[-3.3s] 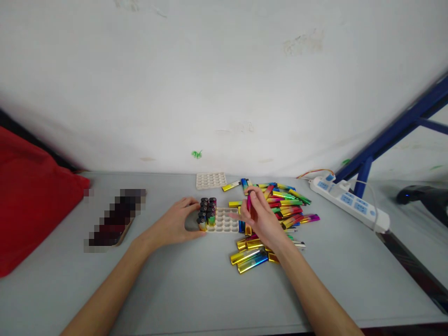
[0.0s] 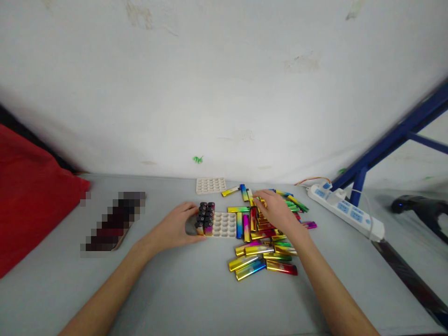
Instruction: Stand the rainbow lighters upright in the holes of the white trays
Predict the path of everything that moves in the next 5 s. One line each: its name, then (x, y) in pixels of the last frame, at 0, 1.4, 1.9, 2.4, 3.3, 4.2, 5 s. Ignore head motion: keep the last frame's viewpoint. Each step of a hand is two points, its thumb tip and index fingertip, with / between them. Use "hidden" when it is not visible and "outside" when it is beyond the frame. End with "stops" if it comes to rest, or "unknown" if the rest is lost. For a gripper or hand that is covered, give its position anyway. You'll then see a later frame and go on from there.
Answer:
blue and gold lighter: (244, 192) (242, 199) (239, 215) (231, 213) (217, 211) stops
silver and gold lighter: (251, 197) (251, 197) (251, 197) (251, 197) (251, 197) (250, 200) (248, 206)
right hand: (254, 198)/(250, 199) (236, 195)/(239, 195) (234, 198)/(237, 224) unknown

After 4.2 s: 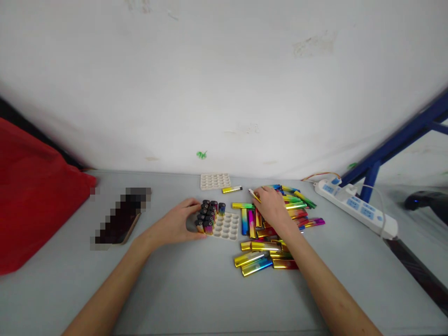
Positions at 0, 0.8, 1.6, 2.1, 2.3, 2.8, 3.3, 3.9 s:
silver and gold lighter: (255, 196) (253, 203) (240, 206) (232, 214) (223, 214) stops
green and gold lighter: (260, 196) (260, 196) (260, 196) (260, 196) (260, 196) (260, 196) (255, 197) (250, 199)
right hand: (256, 198)/(254, 197) (245, 191)/(252, 212) (233, 204)/(238, 215) (230, 208)/(234, 220) (224, 216)/(226, 220) (230, 210)/(233, 212) (255, 198)/(253, 195) (247, 197)/(247, 194)

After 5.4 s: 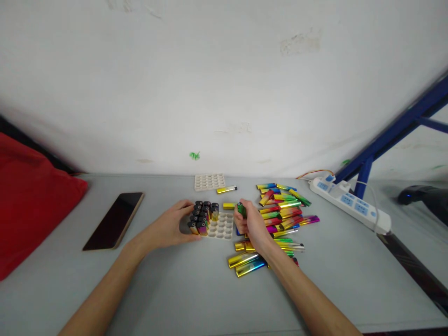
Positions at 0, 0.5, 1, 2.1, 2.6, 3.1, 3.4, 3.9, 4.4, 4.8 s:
green and gold lighter: (242, 211) (231, 212) (215, 217) stops
magenta and gold lighter: (309, 220) (309, 220) (309, 220) (309, 220) (309, 220) (309, 220) (320, 230) (306, 211) (234, 208) (238, 217)
right hand: (236, 196)/(241, 218) (223, 209)/(227, 217) (213, 219)/(220, 221) (279, 198)/(271, 196) (295, 204)/(288, 199) (310, 216)/(306, 210) (310, 228)/(307, 225) (302, 201)/(294, 201) (228, 198)/(231, 214) (226, 210)/(236, 227)

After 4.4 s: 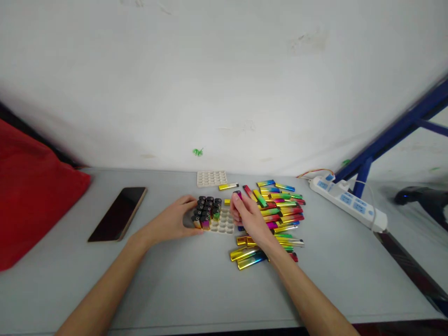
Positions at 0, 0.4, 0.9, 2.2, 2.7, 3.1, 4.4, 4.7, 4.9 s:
magenta and gold lighter: (237, 202) (241, 211) (240, 211) (214, 222) stops
silver and gold lighter: (259, 240) (259, 240) (259, 240) (259, 240) (259, 240) (259, 238) (243, 207) (236, 204) (225, 218)
right hand: (231, 193)/(233, 210) (228, 205)/(237, 222) (227, 205)/(238, 223) (215, 227)/(222, 225) (298, 242)/(291, 235) (267, 243)/(261, 237) (234, 199)/(243, 217) (230, 199)/(234, 213) (224, 211)/(231, 224)

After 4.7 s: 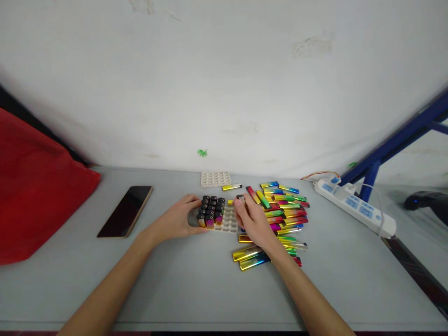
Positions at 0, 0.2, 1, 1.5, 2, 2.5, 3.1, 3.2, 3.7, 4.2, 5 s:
white plastic tray with holes: (220, 219) (220, 219) (220, 220) (220, 219) (207, 211) (218, 208) (218, 211) stops
silver and gold lighter: (240, 204) (229, 218) (218, 221) (216, 212) stops
silver and gold lighter: (232, 187) (232, 187) (232, 187) (232, 187) (241, 202) (256, 191) (248, 198) (248, 199) (246, 200) (235, 198) (227, 200)
left hand: (209, 231)/(206, 211) (209, 231)/(207, 211) (208, 230)/(207, 211) (211, 232)/(209, 210) (198, 222)/(193, 209) (211, 219)/(209, 201) (209, 222)/(206, 206) stops
right hand: (234, 200)/(238, 213) (228, 211)/(234, 224) (217, 228)/(222, 231) (237, 196)/(232, 188) (241, 203)/(240, 205) (254, 188)/(253, 184) (244, 186)/(246, 208) (244, 186)/(245, 210) (244, 187)/(240, 206) (235, 196)/(235, 195) (228, 204)/(223, 198)

